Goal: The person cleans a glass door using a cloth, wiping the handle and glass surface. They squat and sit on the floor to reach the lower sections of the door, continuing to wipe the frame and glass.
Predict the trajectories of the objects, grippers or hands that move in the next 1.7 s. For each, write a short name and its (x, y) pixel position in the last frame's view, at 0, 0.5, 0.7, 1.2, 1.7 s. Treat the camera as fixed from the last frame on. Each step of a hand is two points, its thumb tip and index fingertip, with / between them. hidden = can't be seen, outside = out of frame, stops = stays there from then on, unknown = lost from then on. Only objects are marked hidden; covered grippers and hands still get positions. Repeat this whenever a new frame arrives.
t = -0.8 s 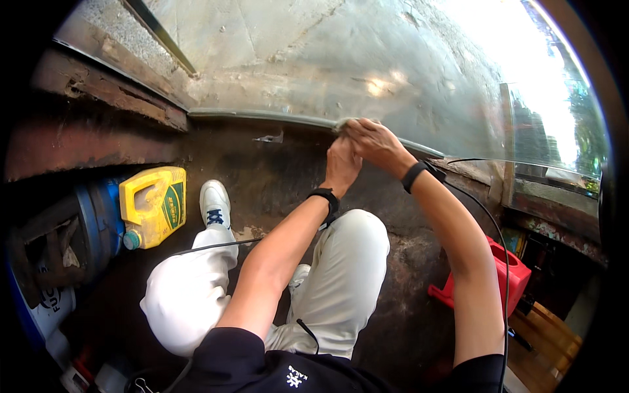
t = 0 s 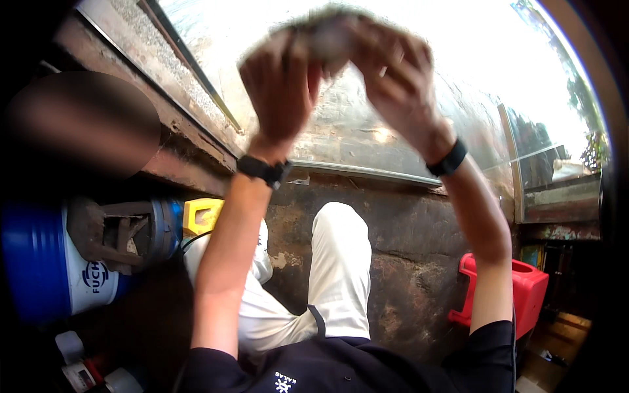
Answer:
gray cleaning cloth: (331, 35) (367, 117) (374, 137) (396, 164) (430, 178)
right hand: (351, 64)/(334, 49) (441, 47)/(445, 35) (383, 159)/(382, 152) (396, 182)/(396, 176) (425, 187)/(431, 188)

